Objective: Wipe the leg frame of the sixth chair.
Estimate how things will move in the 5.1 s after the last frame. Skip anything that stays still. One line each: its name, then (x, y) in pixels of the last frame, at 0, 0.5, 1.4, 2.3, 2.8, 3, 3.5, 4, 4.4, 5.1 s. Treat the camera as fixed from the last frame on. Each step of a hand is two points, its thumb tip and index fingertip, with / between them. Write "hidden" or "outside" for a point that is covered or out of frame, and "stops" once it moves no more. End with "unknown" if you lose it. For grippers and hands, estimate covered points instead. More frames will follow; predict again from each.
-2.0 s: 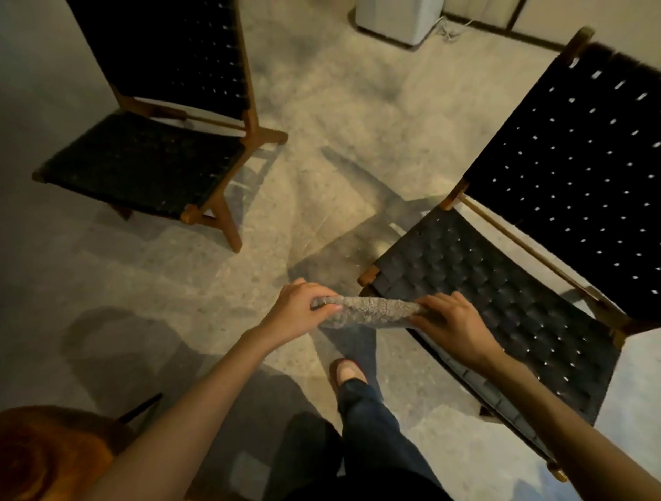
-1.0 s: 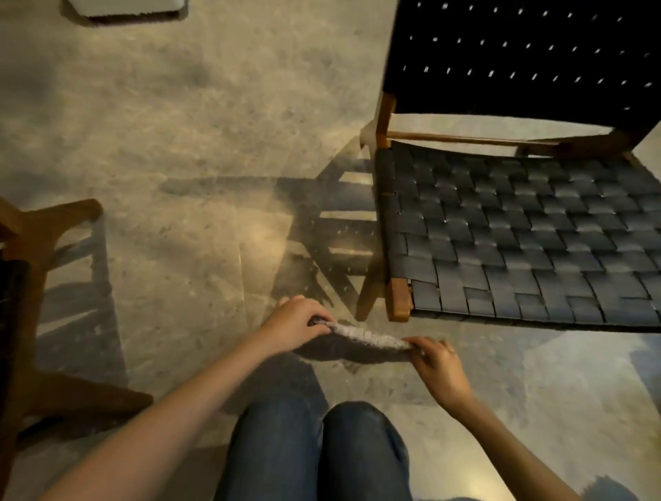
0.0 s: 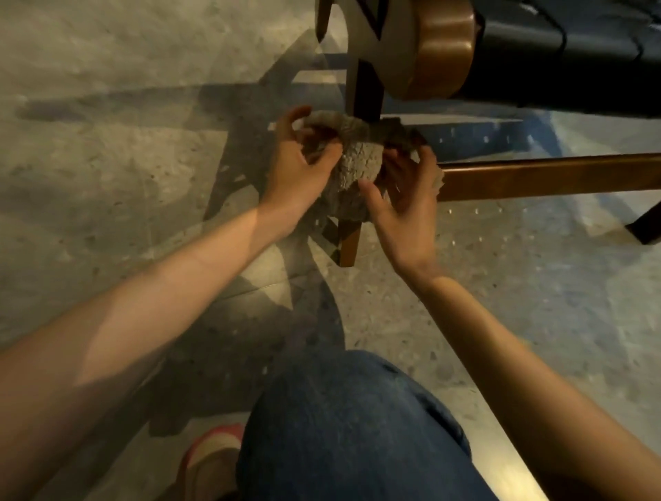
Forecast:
gray textured rag: (356, 163) (354, 78) (348, 240) (360, 208) (361, 116) (364, 133) (377, 175) (402, 178) (464, 178) (524, 178)
left hand: (336, 149)/(316, 118) (354, 99)/(342, 67) (349, 249)/(339, 223) (354, 218)/(330, 176) (360, 139)/(365, 135) (356, 158)/(363, 139) (367, 191)/(353, 148) unknown
right hand: (367, 184)/(404, 143) (371, 136)/(362, 128) (354, 252)/(354, 229) (371, 232)/(378, 207) (372, 139)/(357, 139) (372, 151)/(360, 159) (392, 182)/(391, 168) (427, 181)/(446, 161) (494, 174)/(501, 152) (542, 178)/(536, 161)

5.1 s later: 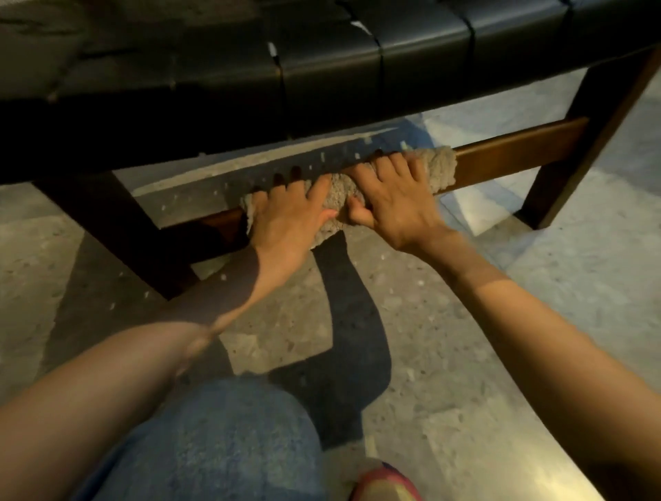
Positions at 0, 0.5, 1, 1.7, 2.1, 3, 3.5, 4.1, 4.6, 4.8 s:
gray textured rag: (343, 198) (526, 143) (411, 177) (240, 222) (246, 222) (336, 199) (499, 157) (452, 175) (264, 225) (225, 233)
left hand: (334, 207)/(321, 169) (501, 159)/(506, 118) (393, 201)/(397, 159) (212, 232)/(210, 207) (202, 216)/(190, 244) (307, 203)/(266, 227) (476, 166)/(419, 184) (432, 178)/(376, 203) (235, 229)/(205, 241) (213, 234)/(197, 230)
right hand: (348, 197)/(357, 177) (524, 139)/(528, 126) (415, 171)/(427, 157) (260, 223)/(252, 202) (254, 205)/(311, 205) (359, 191)/(408, 188) (518, 154)/(536, 146) (464, 178)/(488, 167) (280, 225)/(315, 202) (239, 244)/(258, 208)

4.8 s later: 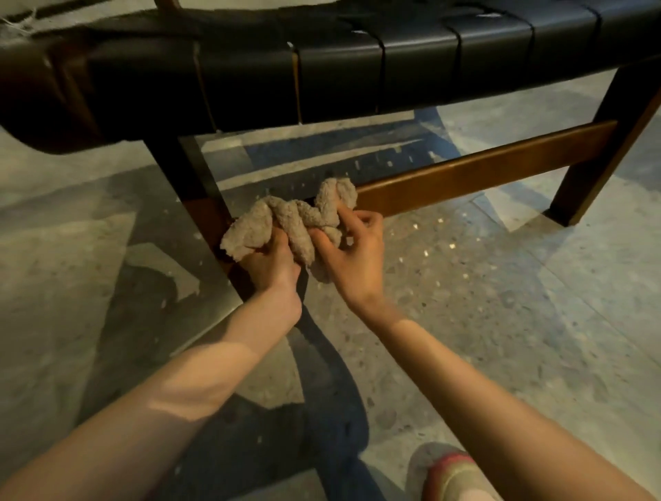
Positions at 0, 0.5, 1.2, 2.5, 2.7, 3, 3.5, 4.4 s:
gray textured rag: (294, 222) (444, 215) outside outside (645, 99) outside (627, 180) (589, 178)
left hand: (283, 224)/(261, 223) (416, 201)/(374, 209) (648, 126)/(628, 145) unknown
right hand: (313, 230)/(329, 198) (493, 202)/(519, 187) outside outside outside/(646, 84) outside (625, 180)/(631, 157) (618, 165)/(604, 152)

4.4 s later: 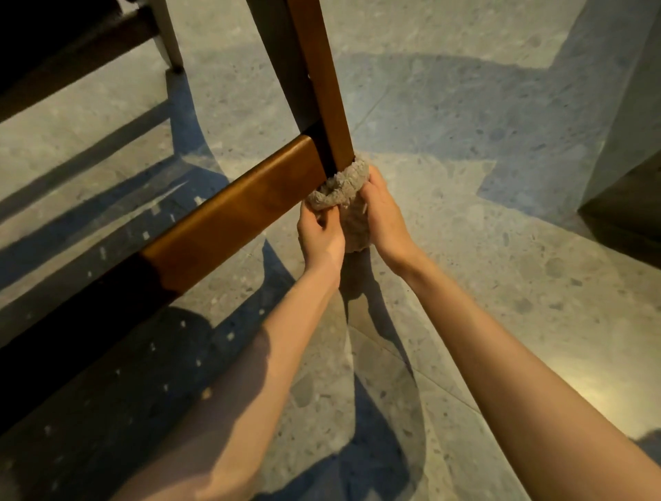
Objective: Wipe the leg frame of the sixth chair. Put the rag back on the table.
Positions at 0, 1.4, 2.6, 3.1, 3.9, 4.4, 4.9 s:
gray textured rag: (344, 196) (337, 163) (343, 330) hidden hidden hidden hidden
left hand: (330, 206)/(314, 185) (349, 199)/(328, 183) (319, 322)/(288, 298) unknown
right hand: (359, 176)/(340, 162) (349, 139)/(330, 131) (358, 284)/(376, 285) unknown

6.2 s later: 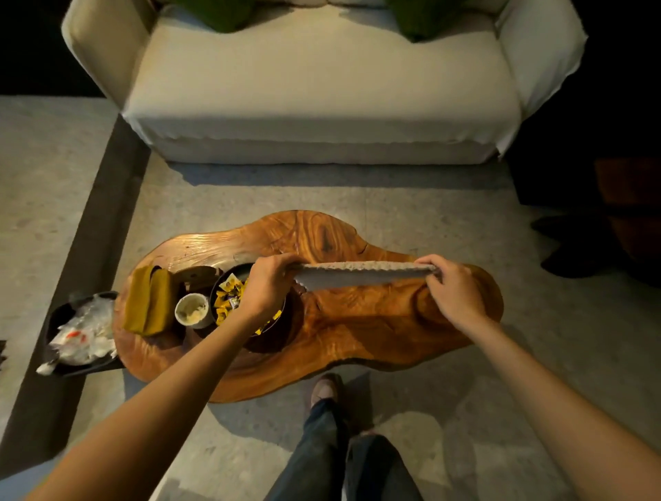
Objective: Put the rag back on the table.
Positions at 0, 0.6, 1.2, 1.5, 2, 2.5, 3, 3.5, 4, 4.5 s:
gray textured rag: (362, 274) (363, 303) (361, 319) (361, 319) (368, 312) (383, 321) (384, 318) (391, 301) (393, 299) (385, 298)
left hand: (294, 271)/(305, 265) (317, 318)/(324, 313) (321, 295)/(320, 295) (322, 297)/(319, 289) (328, 314)/(322, 317) (344, 344)/(342, 346) (350, 332)/(350, 329) (376, 292)/(372, 290) (384, 274)/(375, 273) (367, 294)/(356, 283)
right hand: (428, 271)/(416, 262) (415, 329)/(404, 324) (401, 303)/(402, 305) (399, 304)/(400, 301) (399, 299)/(403, 300) (373, 362)/(383, 369) (388, 351)/(387, 348) (408, 304)/(408, 309) (417, 292)/(423, 297) (401, 293)/(407, 282)

